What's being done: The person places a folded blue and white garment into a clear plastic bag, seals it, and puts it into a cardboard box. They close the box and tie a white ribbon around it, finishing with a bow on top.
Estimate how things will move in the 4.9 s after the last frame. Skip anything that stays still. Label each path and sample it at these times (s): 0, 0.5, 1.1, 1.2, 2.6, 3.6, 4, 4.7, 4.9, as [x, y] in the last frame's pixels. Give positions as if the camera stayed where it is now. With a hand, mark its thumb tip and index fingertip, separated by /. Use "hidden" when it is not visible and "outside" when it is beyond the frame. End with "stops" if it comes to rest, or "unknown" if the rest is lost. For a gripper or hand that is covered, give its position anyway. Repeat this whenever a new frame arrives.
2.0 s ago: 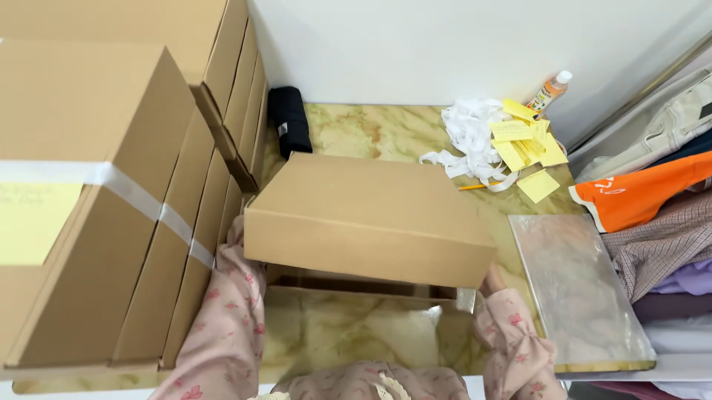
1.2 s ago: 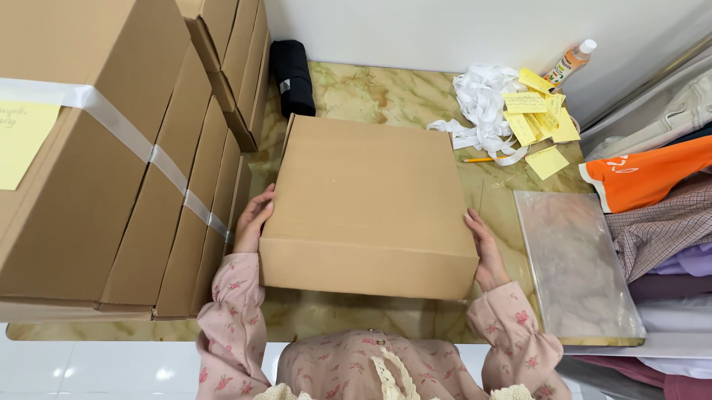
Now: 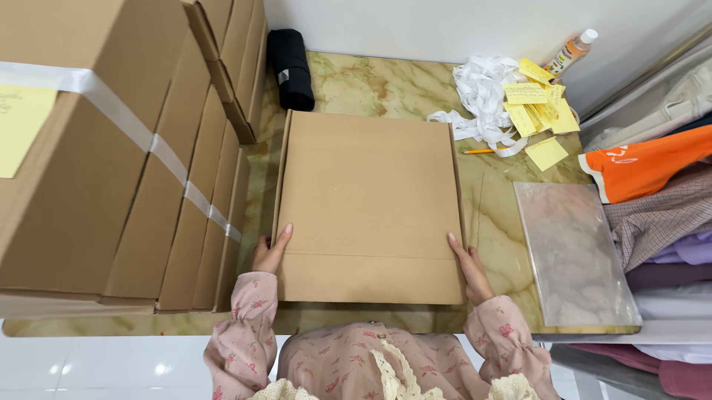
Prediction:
brown cardboard box: [369, 204] [368, 205] [369, 201] [369, 198] [374, 188] [364, 217] stops
long white ribbon: [452, 121] [452, 121] [452, 121] [452, 121] [452, 121] [456, 129] [459, 121] [427, 131] [416, 138]
left hand: [294, 227]/[274, 236] [291, 227]/[274, 236] [275, 228]/[270, 229] [274, 228]/[270, 226] [345, 173]/[332, 152] [382, 143]/[373, 124] [381, 145]/[372, 126] [387, 158]/[391, 160] [373, 163]/[379, 175]
right hand: [451, 236]/[459, 245] [449, 236]/[461, 244] [396, 255]/[408, 218] [373, 268]/[373, 222] [422, 259]/[426, 215] [463, 159]/[455, 152] [478, 139]/[484, 114] [383, 172]/[377, 162] [410, 155]/[388, 166]

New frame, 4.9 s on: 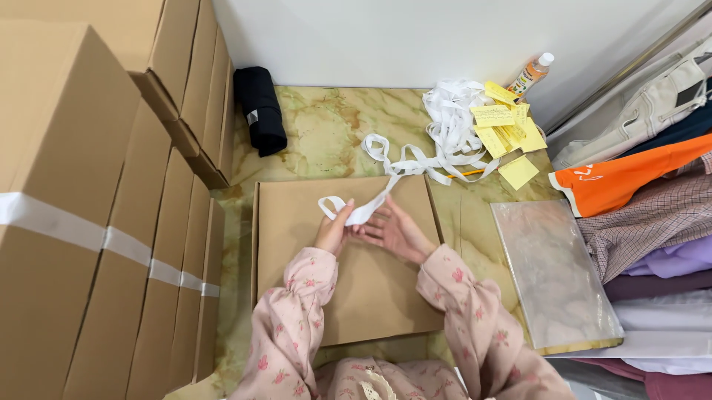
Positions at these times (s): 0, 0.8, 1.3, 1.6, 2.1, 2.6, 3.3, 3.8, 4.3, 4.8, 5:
long white ribbon: [392, 178] [366, 239] [361, 261] [384, 273] [504, 366] outside outside outside outside outside outside
left hand: [351, 201]/[358, 212] [381, 219]/[387, 226] [285, 215]/[291, 223] [301, 216]/[304, 225] [484, 358]/[484, 354] outside/[497, 393] outside outside outside outside outside
right hand: [387, 195]/[366, 204] [355, 262]/[359, 272] [482, 252]/[482, 263] [538, 261]/[527, 243] [560, 351]/[550, 336] outside outside outside outside outside outside

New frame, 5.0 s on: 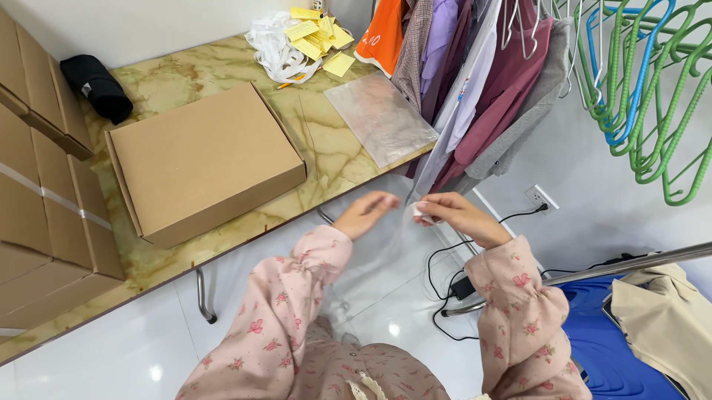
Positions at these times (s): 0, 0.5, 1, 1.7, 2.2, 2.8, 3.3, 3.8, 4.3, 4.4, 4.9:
long white ribbon: [405, 218] [398, 221] [372, 215] [380, 219] [376, 209] [363, 195] [326, 213] [262, 212] [236, 171] [236, 167] [229, 161]
left hand: [392, 197]/[399, 199] [402, 214]/[401, 217] [385, 197]/[385, 203] [383, 210]/[381, 219] [369, 195]/[367, 208] [294, 178]/[288, 197] [246, 211]/[239, 228] [144, 249]/[131, 280] [148, 202]/[142, 214] [151, 195]/[146, 206] [141, 181]/[138, 195]
right hand: [418, 203]/[418, 218] [406, 212]/[410, 229] [372, 225]/[372, 180] [404, 202]/[386, 215] [395, 220]/[396, 224] [442, 189]/[450, 205] [408, 191]/[418, 204] [350, 154]/[379, 162] [311, 128]/[325, 132] [308, 129]/[321, 130] [301, 126]/[315, 130]

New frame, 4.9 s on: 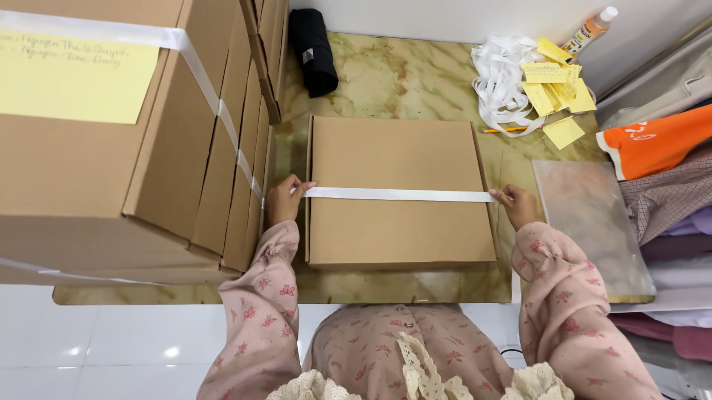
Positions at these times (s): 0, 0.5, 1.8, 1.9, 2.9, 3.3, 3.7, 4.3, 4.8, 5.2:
brown cardboard box: [397, 191] [397, 191] [399, 201] [400, 199] [418, 112] stops
long white ribbon: [400, 194] [399, 196] [393, 198] [393, 196] [466, 187] [449, 180] [423, 171] [411, 171] stops
left hand: [315, 182]/[304, 191] [305, 184]/[304, 192] [300, 203]/[299, 206] [300, 201]/[300, 204] [307, 160]/[310, 161] [328, 157]/[330, 158] [350, 156]/[362, 156] [409, 188]/[406, 189] [424, 193]/[413, 199] [306, 155]/[316, 151]
right hand: [490, 189]/[502, 200] [495, 186]/[485, 198] [481, 215]/[478, 216] [481, 215]/[478, 215] [480, 159]/[474, 158] [464, 154]/[456, 158] [429, 155]/[422, 156] [417, 154]/[405, 166] [408, 159]/[402, 167] [412, 154]/[406, 164]

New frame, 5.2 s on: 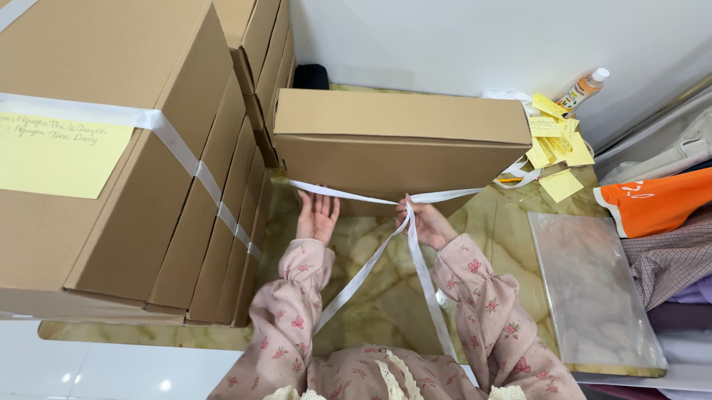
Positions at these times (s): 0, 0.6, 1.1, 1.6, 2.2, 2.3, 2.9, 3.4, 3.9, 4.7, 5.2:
left hand: [303, 190]/[313, 186] [358, 188]/[362, 184] [374, 194]/[379, 190] [383, 197]/[386, 193] [393, 200]/[397, 199] [392, 199]/[397, 200] [394, 202]/[398, 203] [396, 205]/[399, 210] [395, 206]/[398, 210] [401, 200]/[406, 200] [406, 198]/[403, 203]
right hand: [405, 193]/[400, 202] [406, 196]/[401, 204] [405, 198]/[396, 202] [401, 195]/[398, 193] [401, 198]/[401, 199] [399, 199]/[399, 198] [401, 198]/[399, 201] [399, 197]/[400, 204] [428, 196]/[426, 198] [428, 193]/[426, 198] [406, 207]/[408, 205]

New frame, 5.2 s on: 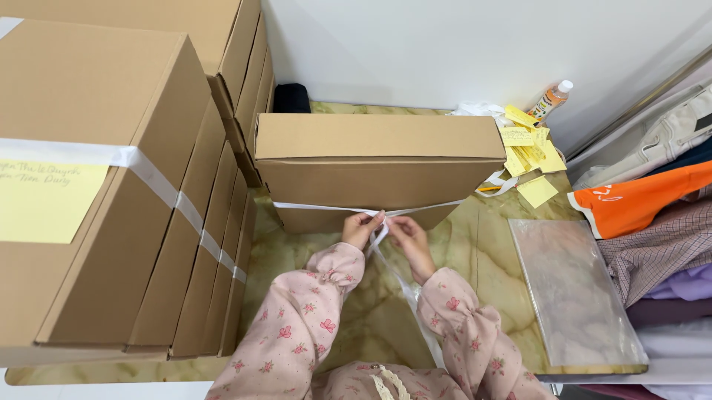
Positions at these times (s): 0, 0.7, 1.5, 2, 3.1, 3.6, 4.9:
long white ribbon: [380, 220] [387, 213] [386, 211] [379, 211] [376, 206] [375, 204] [367, 206]
left hand: [387, 211]/[384, 216] [392, 204]/[385, 209] [387, 204]/[381, 209] [382, 208]/[374, 215] [383, 235]/[387, 243] [366, 217]/[354, 204] [368, 209]/[362, 194]
right hand: [387, 220]/[389, 218] [449, 235]/[451, 230] [379, 232]/[389, 215] [383, 210]/[385, 216] [381, 201]/[383, 210] [387, 198]/[388, 208] [381, 200]/[382, 207]

